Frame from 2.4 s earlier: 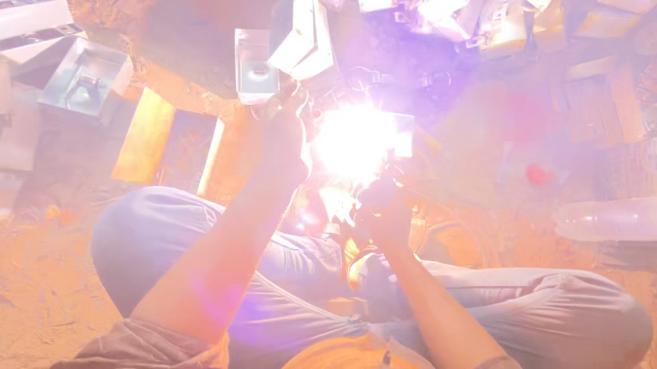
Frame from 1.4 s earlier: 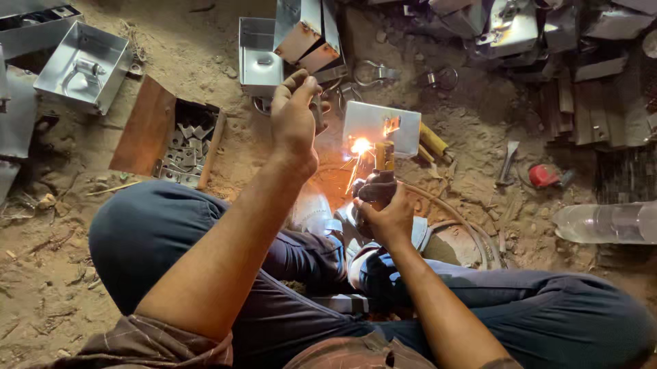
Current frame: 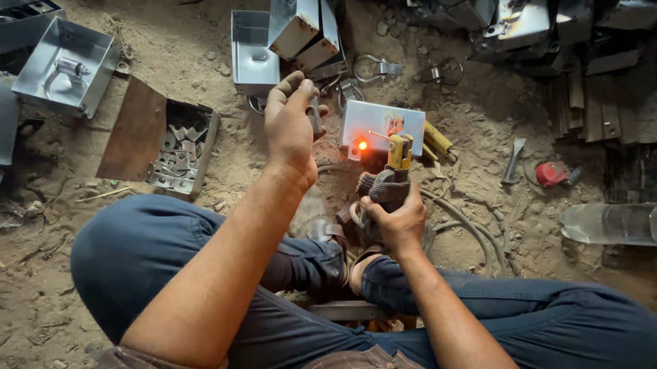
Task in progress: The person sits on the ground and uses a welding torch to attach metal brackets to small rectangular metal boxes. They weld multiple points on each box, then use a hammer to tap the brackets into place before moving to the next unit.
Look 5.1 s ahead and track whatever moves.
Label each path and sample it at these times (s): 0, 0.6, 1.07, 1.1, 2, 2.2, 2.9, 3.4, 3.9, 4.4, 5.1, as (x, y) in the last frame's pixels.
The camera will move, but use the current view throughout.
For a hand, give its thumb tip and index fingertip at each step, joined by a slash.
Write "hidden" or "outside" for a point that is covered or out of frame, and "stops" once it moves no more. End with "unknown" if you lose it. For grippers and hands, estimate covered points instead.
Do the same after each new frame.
yellow welding electrode holder with cloth-wrapped grip: (392, 176) (368, 190) (360, 192) (360, 191) (361, 192) (360, 192) (361, 190) (353, 194) stops
small metal bracket with hole: (315, 117) (316, 111) hidden hidden hidden hidden hidden (314, 106) (316, 100) (321, 94) (321, 89)
left hand: (304, 83)/(303, 76) (305, 80)/(302, 71) (306, 82)/(304, 72) (306, 82)/(304, 73) (307, 85)/(304, 77) (306, 86)/(303, 77) (303, 84)/(301, 76) (310, 102)/(299, 73) (321, 112)/(305, 73) (320, 91)/(314, 72) (301, 76)/(324, 83)
right hand: (366, 199)/(390, 182) (358, 217)/(379, 183) (348, 218)/(373, 183) (345, 220)/(373, 184) (343, 212)/(373, 184) (345, 216)/(373, 183) (344, 207)/(373, 184) (341, 215)/(366, 184) stops

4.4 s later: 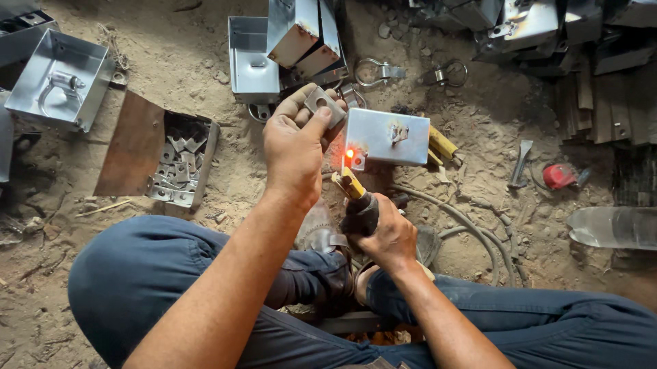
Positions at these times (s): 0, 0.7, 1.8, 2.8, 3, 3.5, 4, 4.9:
yellow welding electrode holder with cloth-wrapped grip: (358, 205) (359, 205) (398, 194) (502, 180) (612, 204) (509, 196) (457, 174) (439, 172)
small metal bracket with hole: (324, 108) (324, 104) (359, 137) (377, 120) (372, 108) (390, 124) (402, 130) (409, 129)
left hand: (323, 105)/(317, 85) (303, 92)/(327, 98) (365, 140)/(363, 130) (376, 114)/(379, 104) (379, 103)/(379, 81) (395, 120)/(406, 111) (405, 121)/(410, 108) (403, 118)/(409, 104)
right hand: (347, 227)/(371, 194) (349, 229)/(373, 194) (376, 219)/(409, 190) (471, 193)/(514, 183) (570, 225)/(610, 215) (484, 207)/(506, 202) (431, 188)/(450, 178) (415, 184)/(437, 178)

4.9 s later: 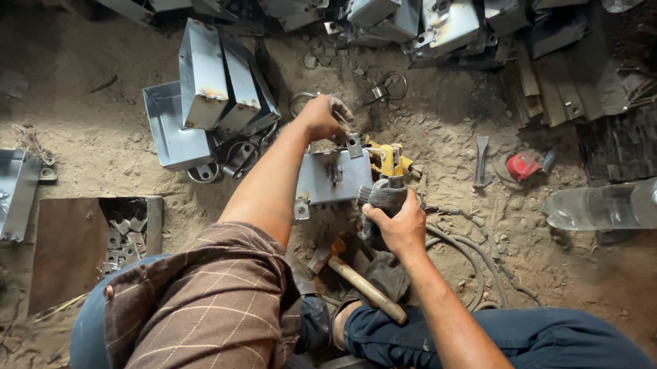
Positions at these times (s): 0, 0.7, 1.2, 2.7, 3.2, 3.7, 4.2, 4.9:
yellow welding electrode holder with cloth-wrapped grip: (388, 188) (385, 189) (388, 188) (387, 189) (384, 190) (385, 190) (385, 190) (407, 185)
left hand: (345, 137)/(347, 121) (345, 135)/(349, 122) (344, 136)/(347, 123) (344, 137)/(347, 124) (333, 128)/(349, 119) (334, 127)/(346, 113) (336, 127)/(348, 114) (347, 149)/(351, 140)
right hand: (366, 206)/(389, 193) (363, 208)/(386, 193) (365, 207)/(388, 192) (365, 207)/(390, 188) (361, 209)/(385, 188) (362, 208)/(394, 182) (365, 210)/(390, 184) (378, 201)/(406, 185)

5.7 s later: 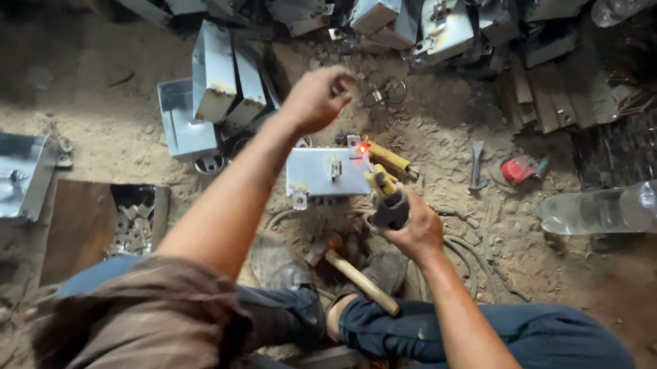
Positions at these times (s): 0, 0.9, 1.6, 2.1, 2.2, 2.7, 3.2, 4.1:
yellow welding electrode holder with cloth-wrapped grip: (388, 201) (366, 190) (365, 189) (365, 191) (365, 191) (366, 191) (367, 189) (398, 180)
left hand: (353, 98)/(356, 82) (282, 92)/(284, 90) (282, 94)/(283, 92) (284, 94)/(285, 91) (284, 96)/(284, 95) stops
right hand: (375, 226)/(401, 188) (366, 216)/(378, 179) (364, 215)/(377, 180) (360, 213)/(380, 182) (358, 213)/(374, 182) (362, 216)/(382, 176) (361, 215)/(381, 181) (380, 200)/(394, 183)

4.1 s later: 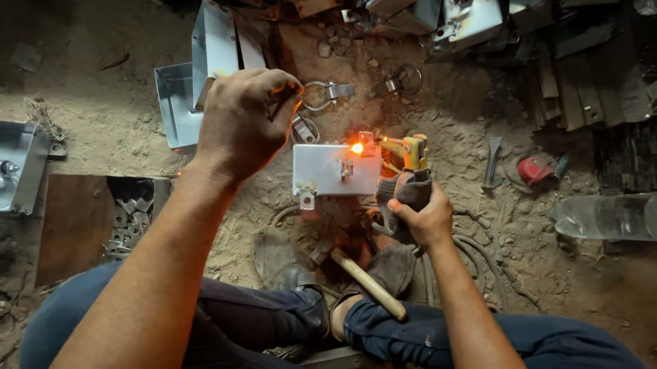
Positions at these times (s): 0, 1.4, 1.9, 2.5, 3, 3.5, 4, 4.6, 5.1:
yellow welding electrode holder with cloth-wrapped grip: (412, 182) (389, 190) (390, 191) (387, 191) (399, 195) (390, 196) stops
left hand: (298, 94)/(294, 92) (297, 102)/(296, 102) (291, 107)/(289, 96) (289, 106)/(285, 108) (293, 101)/(290, 99) (294, 102)/(291, 99) (297, 102)/(292, 100) (298, 101)/(296, 102) (276, 103)/(287, 82)
right hand: (392, 203)/(408, 185) (370, 211)/(383, 187) (369, 211)/(388, 186) (369, 212)/(389, 189) (378, 215)/(395, 196) (371, 218)/(388, 199) (369, 218)/(403, 183) (371, 217)/(389, 199) (373, 218)/(394, 194)

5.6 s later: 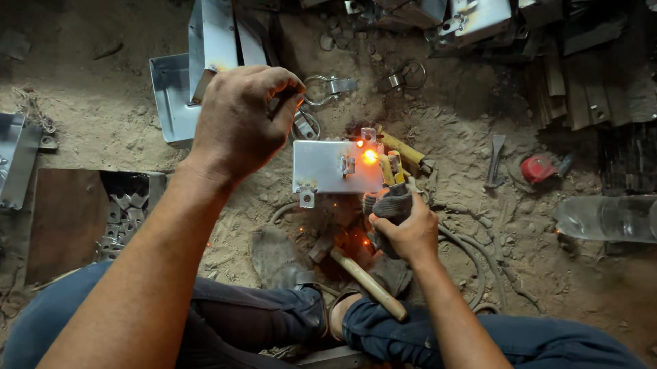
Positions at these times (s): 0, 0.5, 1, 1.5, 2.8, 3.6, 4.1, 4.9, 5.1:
yellow welding electrode holder with cloth-wrapped grip: (393, 196) (392, 196) (389, 195) (393, 195) (395, 193) (419, 185) (397, 192) (397, 193) (410, 184)
right hand: (372, 217)/(393, 197) (373, 216)/(389, 196) (375, 219)/(394, 199) (391, 194)/(383, 192) (374, 214)/(401, 189) (396, 199)/(410, 184) (375, 212)/(392, 194) (379, 209)/(391, 197) (385, 202)/(405, 193)

